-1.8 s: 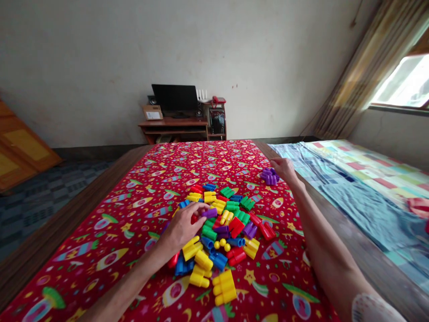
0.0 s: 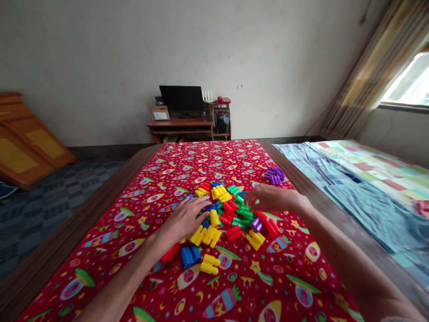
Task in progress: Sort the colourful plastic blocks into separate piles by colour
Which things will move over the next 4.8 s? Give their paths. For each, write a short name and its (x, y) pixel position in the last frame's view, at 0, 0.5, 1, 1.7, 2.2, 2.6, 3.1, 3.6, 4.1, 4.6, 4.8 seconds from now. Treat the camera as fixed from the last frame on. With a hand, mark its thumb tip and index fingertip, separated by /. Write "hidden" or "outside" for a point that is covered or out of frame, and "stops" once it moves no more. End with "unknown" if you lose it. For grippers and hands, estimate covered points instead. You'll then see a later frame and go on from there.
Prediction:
purple block: (256, 224) (265, 192) (278, 179) hidden hidden hidden hidden hidden hidden hidden hidden
purple block: hidden (203, 204) (203, 204) (203, 204) (235, 174) (273, 171) (269, 174) hidden hidden hidden hidden
purple block: hidden hidden hidden (167, 235) (167, 235) (167, 235) (171, 193) (223, 179) (278, 172) hidden hidden
purple block: hidden hidden hidden hidden hidden hidden (169, 236) (171, 233) (174, 229) (183, 208) (197, 202)
left hand: (207, 211)/(211, 205) (185, 194)/(190, 192) (180, 194)/(183, 194) (179, 195)/(184, 194) (173, 205)/(177, 204) (176, 221)/(179, 219) (175, 197)/(175, 190) (200, 206)/(199, 195) (174, 233)/(176, 226) (184, 208)/(184, 195) (197, 206)/(194, 193)
right hand: (253, 206)/(247, 209) (262, 196)/(258, 195) (281, 175)/(279, 174) (222, 198)/(215, 196) (235, 180)/(232, 181) (275, 174)/(274, 173) (270, 169)/(268, 172) (224, 186)/(223, 186) (278, 172)/(279, 169) (243, 172)/(240, 176) (206, 203)/(200, 200)

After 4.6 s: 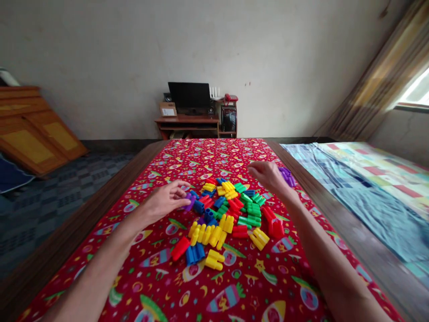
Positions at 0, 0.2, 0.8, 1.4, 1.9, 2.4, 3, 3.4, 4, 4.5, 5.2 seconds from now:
purple block: (190, 203) (204, 198) (291, 168) (286, 170) hidden hidden hidden hidden hidden hidden hidden
purple block: hidden hidden hidden hidden (212, 198) (275, 175) hidden hidden hidden hidden hidden
purple block: hidden hidden hidden hidden hidden hidden hidden (205, 231) (233, 179) (285, 171) hidden
left hand: (191, 202)/(190, 190) (204, 201)/(201, 188) (195, 201)/(203, 198) (198, 204)/(203, 198) (210, 200)/(210, 193) (200, 218)/(206, 212) (199, 223)/(202, 222) (202, 232)/(204, 231) (212, 204)/(215, 195) (215, 207)/(219, 206) (214, 210)/(219, 208)
right hand: (250, 170)/(247, 174) (213, 199)/(207, 196) (290, 170)/(289, 168) (289, 168)/(285, 169) (214, 204)/(207, 195) (279, 176)/(271, 173) (268, 170)/(265, 177) (243, 182)/(243, 189) (239, 180)/(236, 182) (290, 171)/(288, 172) (293, 174)/(293, 175)

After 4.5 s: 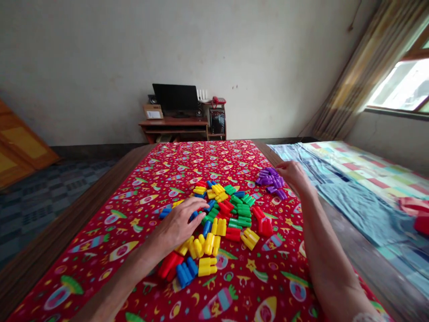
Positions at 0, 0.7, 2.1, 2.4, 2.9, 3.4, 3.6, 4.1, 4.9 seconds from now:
blue block: hidden hidden (207, 183) (207, 183) (207, 183) (207, 183) (207, 183) (204, 184) (235, 178)
left hand: (205, 212)/(209, 210) (204, 214)/(209, 212) (178, 197)/(184, 192) (173, 198)/(181, 191) (169, 196)/(177, 191) (174, 200)/(179, 193) (174, 201)/(179, 193) (175, 203)/(178, 192) (183, 201)/(176, 185)
right hand: (277, 171)/(275, 172) (280, 174)/(280, 175) (236, 183)/(231, 178) (207, 195)/(202, 190) (254, 185)/(267, 169) (256, 179)/(265, 168) (256, 177)/(266, 165) (207, 189)/(201, 181) (184, 201)/(181, 196)

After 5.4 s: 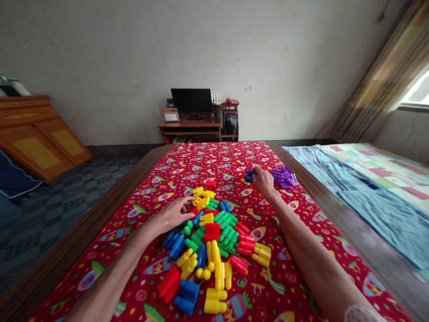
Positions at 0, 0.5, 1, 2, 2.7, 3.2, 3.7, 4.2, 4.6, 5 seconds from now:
blue block: (225, 206) (224, 206) (255, 170) hidden hidden hidden hidden hidden hidden hidden
blue block: hidden hidden (177, 225) (255, 168) (260, 177) hidden hidden hidden hidden hidden
blue block: (198, 218) (198, 218) (198, 218) hidden (205, 215) (223, 174) (259, 175) hidden hidden hidden
blue block: (170, 240) (170, 240) (170, 240) (170, 240) (170, 240) (170, 240) (173, 252) (179, 216) (182, 219) (198, 207)
left hand: (194, 214)/(196, 202) (191, 223)/(198, 202) (176, 229)/(182, 221) (204, 217)/(210, 212) (200, 221)/(206, 214) (177, 232)/(181, 223) (178, 247)/(187, 236) (183, 215)/(185, 206) (186, 218)/(188, 208) (197, 202)/(193, 194)
right hand: (255, 174)/(253, 172) (224, 203)/(223, 201) (256, 171)/(254, 169) (259, 170)/(256, 171) (213, 206)/(208, 209) (227, 178)/(226, 179) (259, 168)/(259, 173) (263, 177)/(258, 174) (259, 177)/(255, 176) (234, 176)/(232, 181)

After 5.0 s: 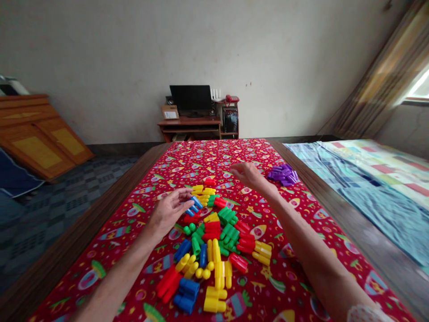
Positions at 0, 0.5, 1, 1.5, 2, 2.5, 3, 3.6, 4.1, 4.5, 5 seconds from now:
blue block: (194, 207) (229, 176) hidden hidden hidden hidden hidden hidden hidden hidden hidden
blue block: (203, 256) (203, 256) (203, 256) (195, 263) (207, 199) (251, 172) hidden hidden hidden hidden hidden
blue block: (182, 250) (182, 250) (182, 250) (182, 250) (182, 250) (182, 250) (174, 238) (245, 163) (250, 171) hidden hidden
left hand: (196, 200)/(192, 192) (197, 200)/(196, 193) (217, 247)/(225, 226) (191, 206)/(196, 206) (183, 203)/(190, 204) (157, 259)/(166, 244) (175, 239)/(173, 233) (213, 218)/(215, 208) (249, 274)/(258, 259) (208, 219)/(214, 205) (189, 203)/(189, 194)
right hand: (234, 174)/(232, 178) (229, 178)/(232, 181) (238, 172)/(239, 175) (189, 258)/(185, 255) (213, 206)/(206, 203) (252, 169)/(253, 168) (219, 186)/(219, 189) (242, 166)/(243, 169) (250, 166)/(252, 172) (224, 191)/(221, 192) (211, 209)/(203, 207)

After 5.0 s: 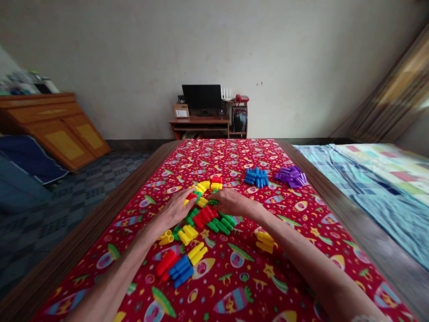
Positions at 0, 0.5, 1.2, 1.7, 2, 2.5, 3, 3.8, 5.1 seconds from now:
green block: (214, 202) (274, 191) (308, 204) stops
green block: hidden (232, 228) (231, 229) (252, 209) (256, 208) (270, 194) (301, 197) (307, 203) hidden
green block: hidden hidden hidden hidden hidden hidden (233, 212) (242, 211) (301, 196)
left hand: (196, 198)/(196, 190) (193, 196)/(192, 190) (204, 210)/(210, 209) (205, 227)/(211, 218) (210, 210)/(213, 207) (222, 227)/(230, 222) (210, 217)/(214, 206) (213, 205)/(214, 197) (220, 219)/(225, 209)
right hand: (216, 205)/(209, 203) (277, 188)/(271, 185) (230, 238)/(227, 226) (258, 216)/(251, 208) (260, 214)/(255, 208) (265, 200)/(264, 185) (297, 194)/(295, 190) (247, 211)/(241, 194) (266, 204)/(257, 204)

